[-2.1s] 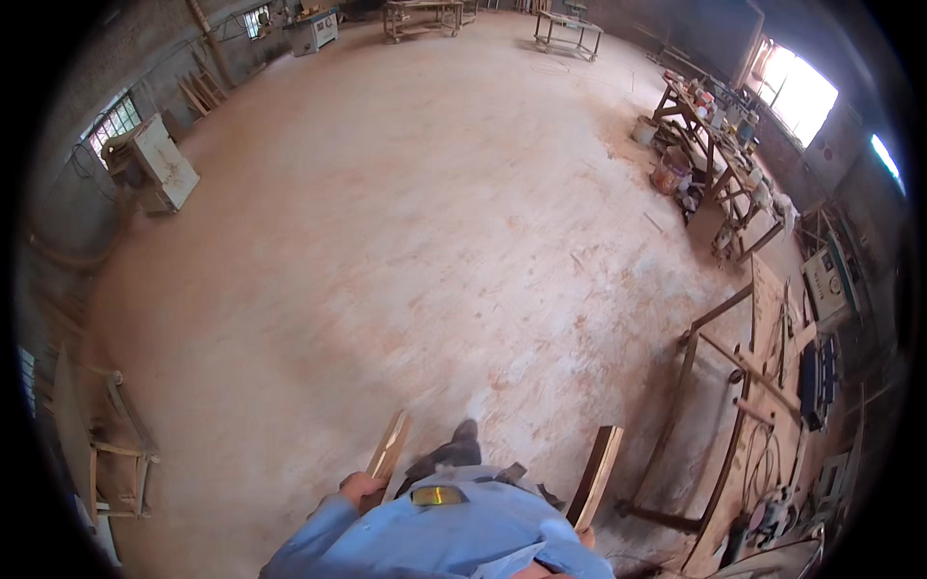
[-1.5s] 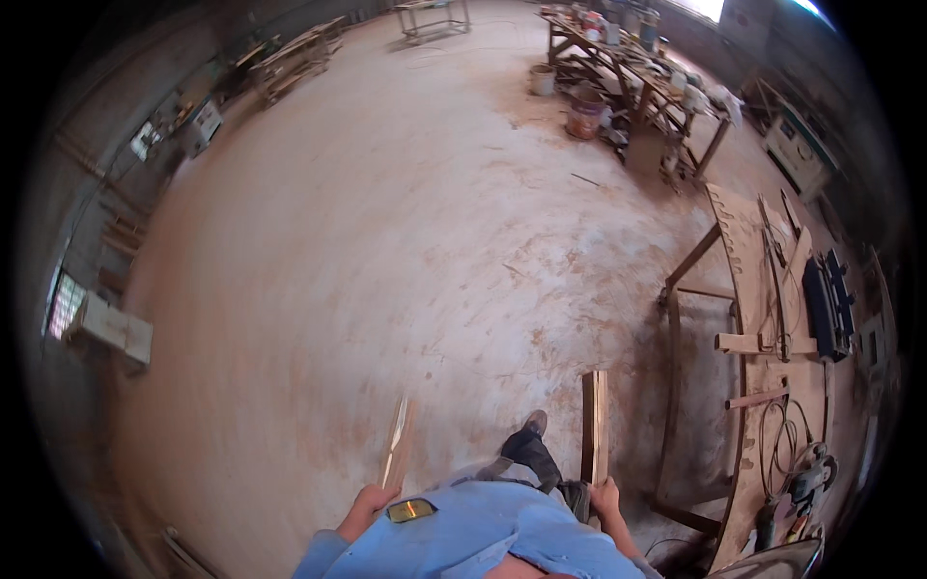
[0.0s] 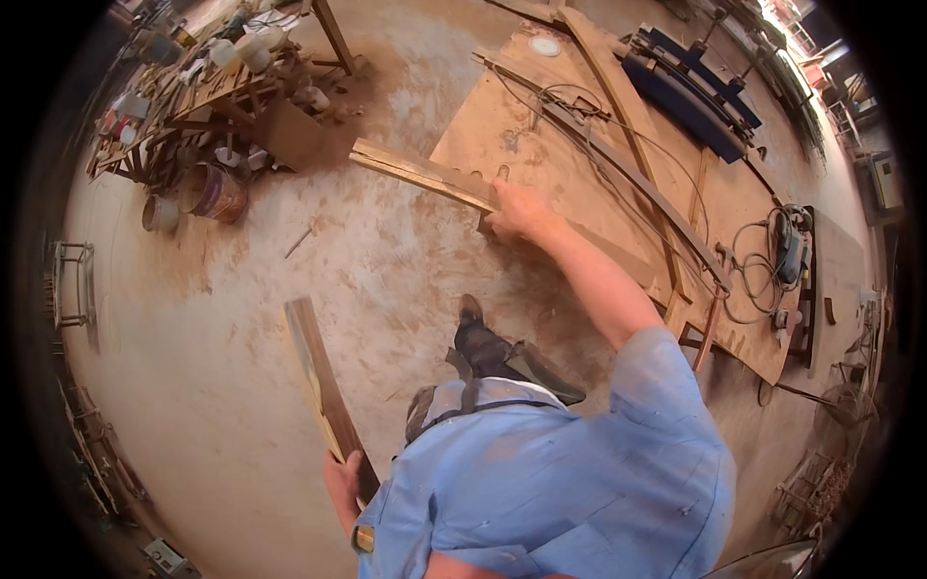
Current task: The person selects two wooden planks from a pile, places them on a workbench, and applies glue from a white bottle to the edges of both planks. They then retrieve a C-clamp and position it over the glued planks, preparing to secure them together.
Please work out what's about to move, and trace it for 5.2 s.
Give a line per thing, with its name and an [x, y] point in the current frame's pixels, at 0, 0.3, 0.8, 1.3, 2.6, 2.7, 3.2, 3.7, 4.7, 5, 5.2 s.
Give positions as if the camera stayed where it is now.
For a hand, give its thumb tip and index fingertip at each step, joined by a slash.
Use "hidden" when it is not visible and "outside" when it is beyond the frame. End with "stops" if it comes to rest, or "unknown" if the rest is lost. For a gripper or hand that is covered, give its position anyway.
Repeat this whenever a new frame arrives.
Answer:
pale curved wooden plank: [332, 408] [341, 257] [414, 150] [494, 54] [519, 158] [511, 155] [497, 162] [512, 167] [484, 159] [472, 146] [472, 146]
left hand: [357, 454]/[339, 450] [326, 337]/[305, 320] [357, 162]/[362, 126] [424, 75]/[423, 48] [450, 133]/[454, 139] [448, 138]/[445, 119] [436, 157]/[451, 133] [458, 166]/[467, 144] [343, 280]/[336, 271] [322, 232]/[303, 211] [268, 186]/[252, 153]
right hand: [491, 221]/[502, 193] [498, 205]/[505, 183] [520, 196]/[543, 179] [542, 202]/[572, 197] [545, 176]/[556, 164] [554, 175]/[561, 164] [540, 176]/[542, 162] [553, 183]/[560, 175] [533, 208]/[540, 179] [438, 187]/[435, 187] [314, 185]/[308, 200]

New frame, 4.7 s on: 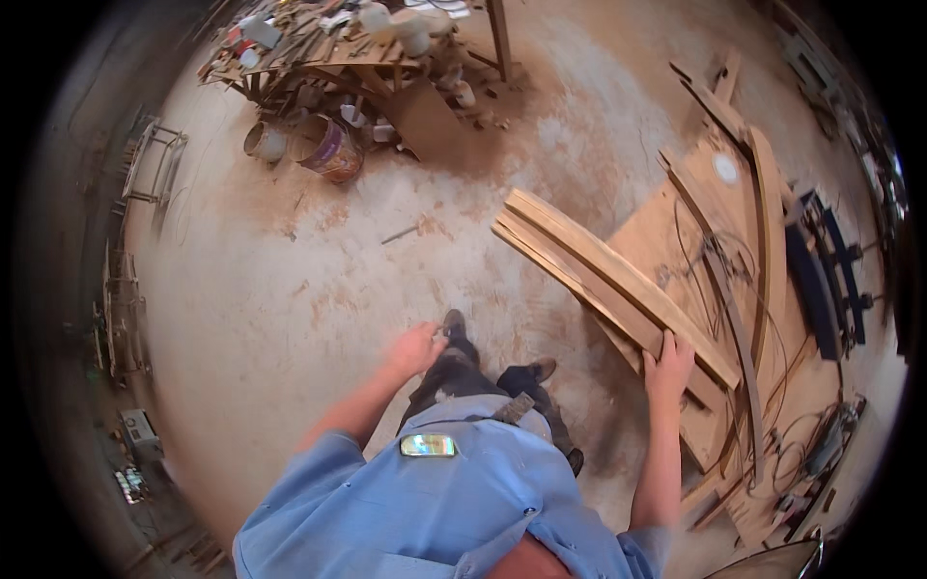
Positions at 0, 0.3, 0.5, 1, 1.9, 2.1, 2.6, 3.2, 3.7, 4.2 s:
white plastic glue bottle: [352, 114] [352, 114] [352, 114] [352, 114] [352, 114] [352, 114] [351, 116] [303, 103] [246, 124] [277, 153]
left hand: [443, 340]/[437, 324] [441, 296]/[425, 258] [401, 250]/[389, 191] [322, 254]/[325, 248] [259, 273]/[260, 281] [268, 299]/[275, 312] [308, 311]/[312, 316] [266, 204]/[271, 215] [231, 129]/[253, 128] [270, 134]/[293, 142]
right hand: [648, 354]/[668, 332] [578, 313]/[572, 301] [450, 246]/[435, 248] [269, 198]/[265, 188] [302, 132]/[305, 133] [333, 118]/[339, 117] [350, 114]/[356, 107] [309, 102]/[308, 96] [236, 104]/[243, 97] [274, 133]/[279, 149]

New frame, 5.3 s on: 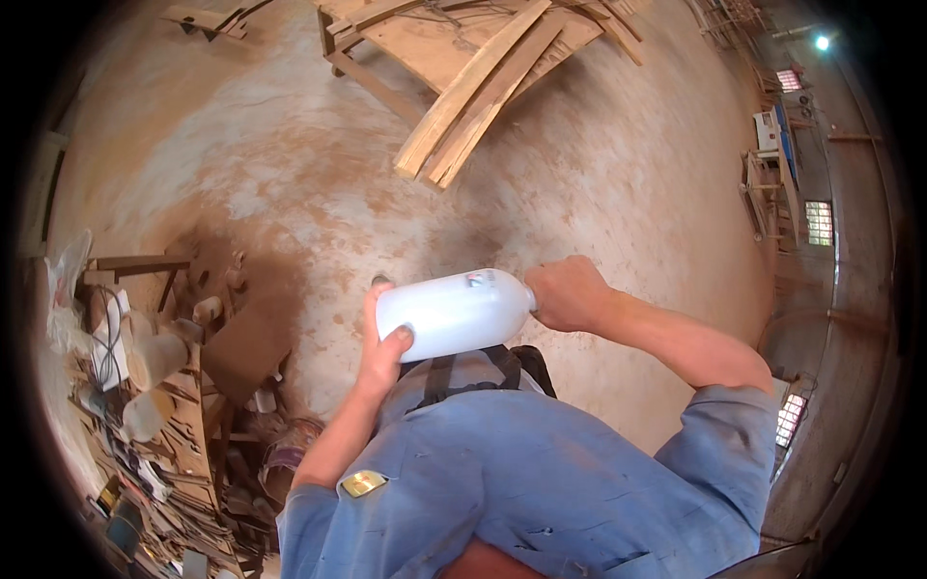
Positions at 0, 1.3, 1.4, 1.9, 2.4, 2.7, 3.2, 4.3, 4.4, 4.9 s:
white plastic glue bottle: [453, 313] [456, 253] [449, 256] [413, 259] [395, 258] [393, 255] [345, 234] [329, 174] [328, 172] [321, 171]
small white bottle cap: hidden [523, 223] [519, 232] [491, 225] [469, 234] [469, 234] [508, 210] [523, 266] stops
left hand: [407, 334]/[391, 285] [379, 272]/[393, 257] [377, 273]/[396, 260] [350, 282]/[365, 261] [329, 280]/[347, 260] [321, 272]/[345, 255] [278, 245]/[310, 235] [269, 158]/[283, 163] [268, 157]/[283, 161] [263, 151]/[277, 156]
right hand: [535, 303]/[546, 297] [524, 246]/[511, 225] [522, 246]/[507, 222] [487, 240]/[477, 224] [467, 250]/[455, 226] [469, 249]/[452, 230] [504, 225]/[496, 199] [518, 276]/[517, 254] [519, 276]/[517, 254] unknown

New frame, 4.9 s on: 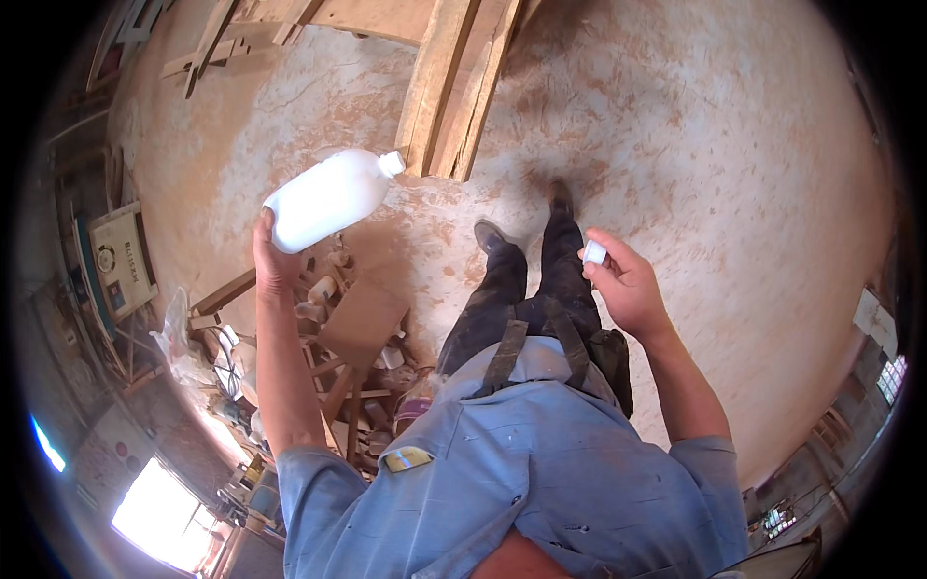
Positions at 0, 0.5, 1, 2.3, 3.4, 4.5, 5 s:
white plastic glue bottle: [327, 200] [325, 197] [323, 195] [319, 194] [326, 166] [322, 167] [325, 160]
small white bottle cap: [593, 252] [594, 252] [595, 252] [594, 247] [603, 248] [609, 240] [609, 241]
left hand: [263, 208]/[290, 189] [260, 203]/[282, 189] [260, 199]/[282, 186] [255, 196]/[275, 178] [261, 170]/[286, 157] [254, 166]/[280, 154] [256, 158]/[283, 148]

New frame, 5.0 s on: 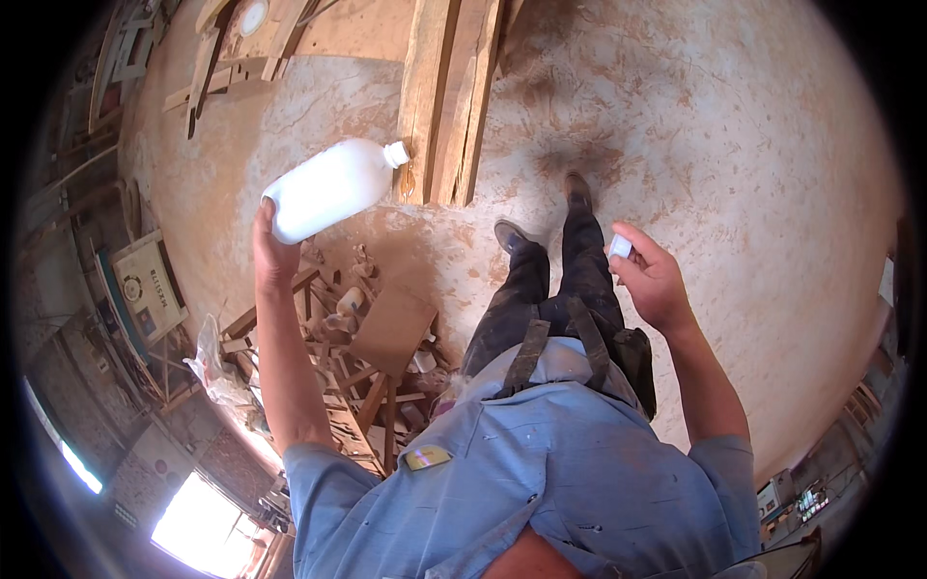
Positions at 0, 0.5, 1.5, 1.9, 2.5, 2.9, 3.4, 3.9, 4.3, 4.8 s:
white plastic glue bottle: [330, 190] [331, 169] [333, 133] [323, 151] [357, 231] [362, 229] [373, 247] [450, 290] [489, 279] [515, 282]
small white bottle cap: [620, 248] [627, 245] [631, 240] [632, 238] [631, 244] [631, 247] [636, 247] [651, 151] [655, 98] [634, 38]
left hand: [262, 198]/[288, 182] [262, 177]/[291, 165] [263, 139]/[294, 129] [254, 166]/[286, 148] [286, 251]/[312, 222] [293, 246]/[310, 217] [308, 277]/[327, 251] [415, 353]/[426, 321] [477, 348]/[479, 314] [523, 351]/[517, 319]

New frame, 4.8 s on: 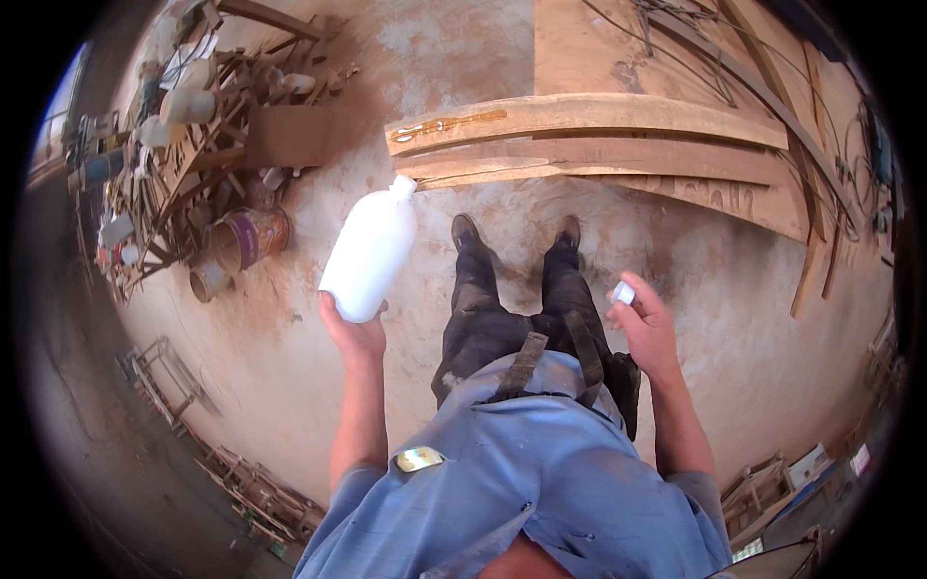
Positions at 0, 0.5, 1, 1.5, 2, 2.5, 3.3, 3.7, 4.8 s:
white plastic glue bottle: [369, 253] [376, 263] [374, 270] [373, 272] [375, 275] [392, 270] [410, 267] [421, 264] [472, 259]
small white bottle cap: [621, 294] [639, 287] [633, 285] [634, 281] [637, 274] [642, 274] [652, 275] [655, 275] [667, 275]
left hand: [319, 292]/[341, 270] [328, 308]/[346, 287] [326, 313]/[345, 292] [325, 316]/[346, 293] [325, 318]/[345, 295] [341, 309]/[363, 289] [356, 308]/[378, 283] [365, 301]/[387, 277] [409, 293]/[429, 268]
right hand: [616, 305]/[618, 273] [634, 298]/[634, 267] [628, 296]/[627, 267] [630, 292]/[628, 265] [633, 286]/[630, 259] [638, 286]/[636, 258] [648, 286]/[646, 259] [652, 286]/[650, 260] [663, 285]/[661, 260]

